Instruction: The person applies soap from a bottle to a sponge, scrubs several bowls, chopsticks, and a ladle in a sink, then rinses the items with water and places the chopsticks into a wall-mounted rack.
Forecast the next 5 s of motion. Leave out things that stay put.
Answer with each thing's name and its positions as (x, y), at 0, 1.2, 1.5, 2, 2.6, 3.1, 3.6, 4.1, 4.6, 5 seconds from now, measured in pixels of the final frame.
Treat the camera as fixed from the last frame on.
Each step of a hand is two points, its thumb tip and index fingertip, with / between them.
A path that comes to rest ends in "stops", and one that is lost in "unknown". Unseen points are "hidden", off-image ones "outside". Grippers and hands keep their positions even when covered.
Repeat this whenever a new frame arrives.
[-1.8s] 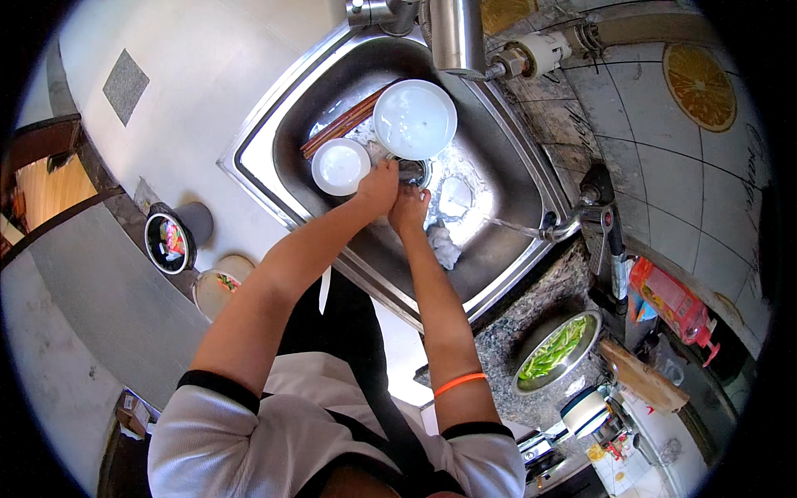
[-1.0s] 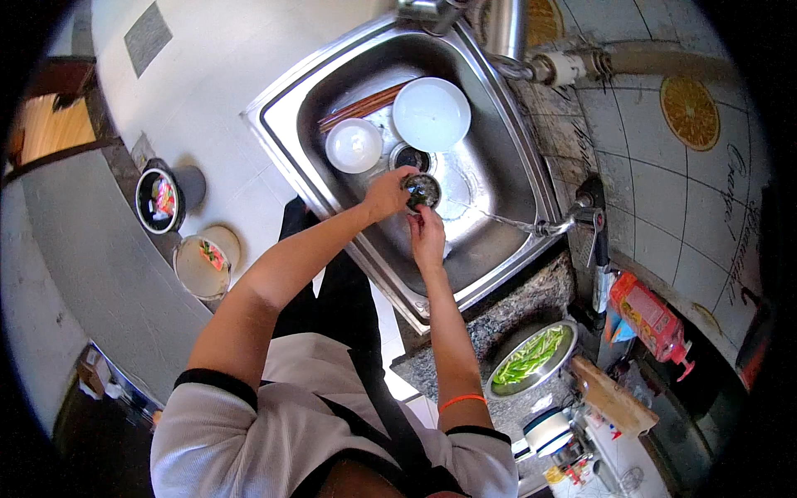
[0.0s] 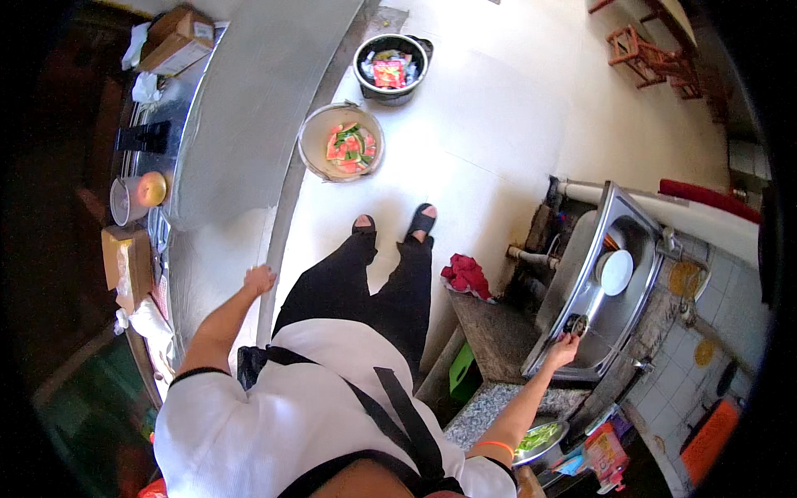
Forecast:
metal sink strainer basket: (577, 326) (343, 161) (347, 152) (322, 143) (605, 282) (574, 279) stops
bunch of brown wooden chopsticks: (610, 243) (610, 243) (610, 243) (610, 243) (610, 243) (610, 243) (610, 243) (600, 230) (619, 270) (584, 336)
grey-white dishcloth: (554, 328) (554, 328) (554, 328) (554, 328) (554, 328) (554, 328) (554, 328) (554, 328) (555, 305) (579, 301)
left hand: (276, 275)/(269, 272) (323, 401)/(325, 405) (322, 396)/(325, 400) (294, 364)/(294, 366) (274, 210)/(272, 209) (359, 201)/(352, 196) (598, 237)/(595, 235) (586, 231)/(590, 221) (607, 270)/(605, 267) (579, 333)/(582, 329)
right hand: (570, 334)/(570, 334) (357, 164)/(354, 165) (354, 162)/(353, 162) (340, 166)/(337, 161) (584, 289)/(585, 285) (549, 282)/(554, 278) (567, 319)/(571, 317) (574, 323)/(573, 317) (551, 302)/(552, 297) (595, 337)/(592, 335)

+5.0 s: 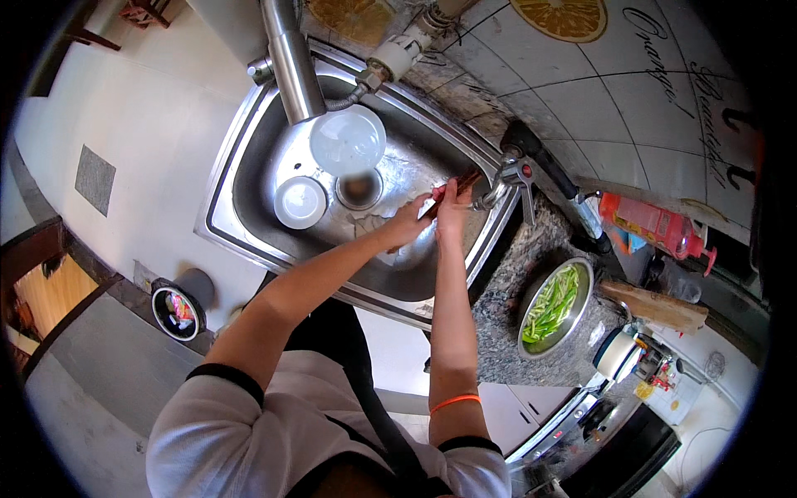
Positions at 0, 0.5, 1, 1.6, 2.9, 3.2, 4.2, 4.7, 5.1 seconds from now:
bunch of brown wooden chopsticks: (436, 208) hidden hidden (438, 213) (401, 210) (404, 209) (404, 208) (397, 218) (399, 206)
left hand: (429, 216)/(431, 196) (430, 188)/(443, 185) (433, 191)/(443, 183) (410, 203)/(420, 212) (361, 216)/(371, 215) (352, 207)/(363, 208) (384, 247)/(374, 245) (390, 242)/(383, 246) (375, 230)/(374, 237)
right hand: (448, 181)/(448, 177) (451, 198)/(439, 189) (453, 194)/(440, 183) (443, 192)/(442, 190) (438, 200)/(441, 171) (445, 192)/(446, 182) (449, 180)/(430, 175) (417, 194)/(396, 198) (426, 186)/(415, 184)

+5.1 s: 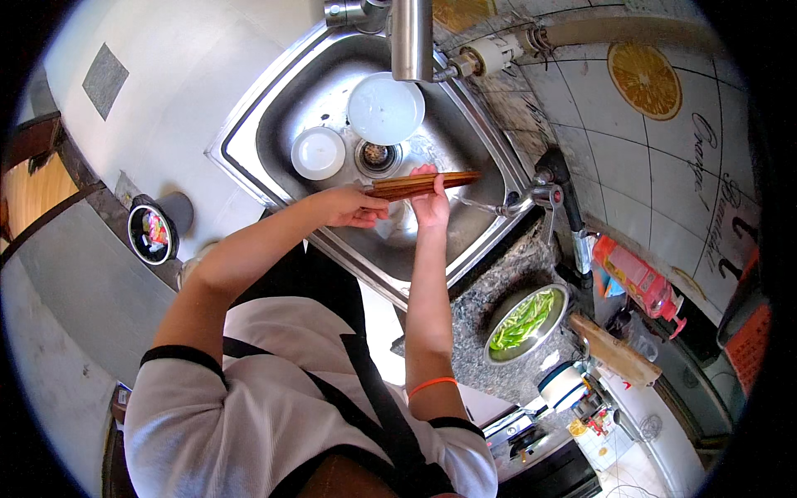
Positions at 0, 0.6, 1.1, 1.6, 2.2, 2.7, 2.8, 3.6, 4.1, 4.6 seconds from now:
bunch of brown wooden chopsticks: (417, 186) (431, 189) (428, 194) (433, 199) (438, 202) (449, 200) (449, 199) (446, 197) (463, 205) (446, 220)
left hand: (388, 202)/(384, 208) (313, 155)/(311, 175) (353, 185)/(366, 201) (402, 198)/(404, 199) (401, 221)/(406, 216) (389, 183)/(392, 184) (387, 180)/(390, 184) (398, 166)/(411, 177) (381, 182)/(386, 182) (436, 166)/(446, 167)
right hand: (445, 175)/(435, 169) (454, 180)/(447, 179) (450, 182)/(446, 177) (445, 186)/(441, 176) (444, 199)/(446, 182) (463, 200)/(468, 186) (463, 198)/(469, 185) (457, 195)/(455, 186) (470, 202)/(471, 192) (442, 214)/(443, 208)

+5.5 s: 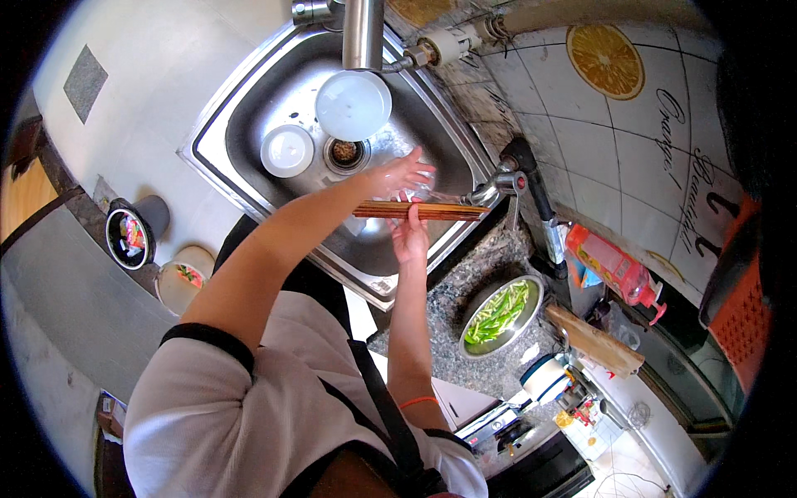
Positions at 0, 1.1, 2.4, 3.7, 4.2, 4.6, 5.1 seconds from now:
bunch of brown wooden chopsticks: (418, 212) (399, 193) (366, 191) (382, 215) (379, 192) (390, 192) (362, 195)
grey-white dishcloth: hidden hidden (368, 218) (427, 199) (404, 211) stops
left hand: (423, 153)/(431, 175) (374, 210)/(375, 219) (359, 225)/(351, 221) (353, 253)/(345, 249) (341, 181)/(341, 190) (339, 168)/(339, 173) (328, 159)/(332, 166)
right hand: (417, 207)/(415, 199) (404, 182)/(402, 173) (374, 203)/(371, 206) (441, 183)/(443, 186) (450, 186)/(446, 177) (425, 202)/(425, 187) (357, 203)/(357, 201)

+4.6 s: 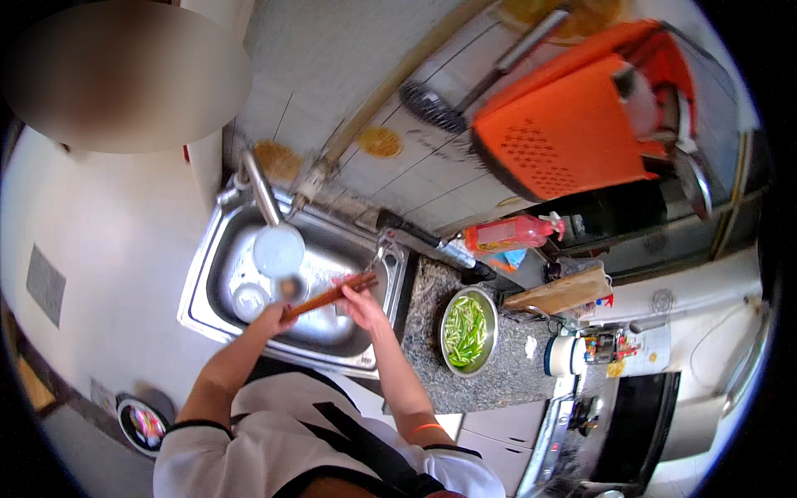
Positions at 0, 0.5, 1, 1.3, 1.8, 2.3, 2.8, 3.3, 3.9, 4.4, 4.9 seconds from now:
bunch of brown wooden chopsticks: (327, 298) (310, 307) (368, 310) (679, 318) (730, 177) (703, 153) (693, 130) (693, 148) (693, 141) (688, 157) hidden
left hand: (287, 302)/(289, 305) (277, 298)/(282, 301) (286, 313)/(279, 288) (272, 301)/(262, 279) (285, 303)/(274, 286) (287, 309)/(277, 293) (286, 310)/(280, 300) (285, 311)/(283, 308) (277, 307)/(275, 306) (287, 311)/(288, 308) (283, 310)/(280, 304)
right hand: (349, 287)/(345, 279) (307, 306)/(307, 307) (355, 307)/(359, 314) (703, 333)/(673, 326) (708, 144)/(694, 140) (703, 123)/(681, 129) (706, 115)/(694, 151) (699, 150)/(701, 174) unknown

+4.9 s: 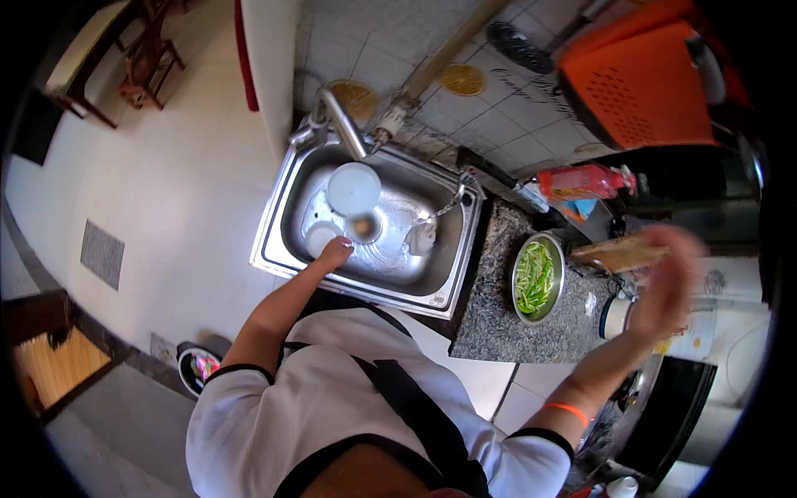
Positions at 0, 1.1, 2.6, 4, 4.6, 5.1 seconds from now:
small white bowl: (323, 239) (347, 220) (388, 227) (408, 211) (397, 207) (349, 235)
grey-white dishcloth: (422, 238) (412, 240) (416, 228) hidden hidden (403, 237)
left hand: (353, 249)/(350, 243) (349, 242)/(340, 225) (376, 244)/(374, 245) (400, 230)/(397, 222) (404, 226)/(394, 213) (341, 249)/(345, 243)
right hand: (658, 244)/(661, 223) (412, 238)/(423, 233) (412, 236)/(415, 225) (415, 231)/(419, 225) (399, 223)/(399, 216) (359, 207)/(364, 206)

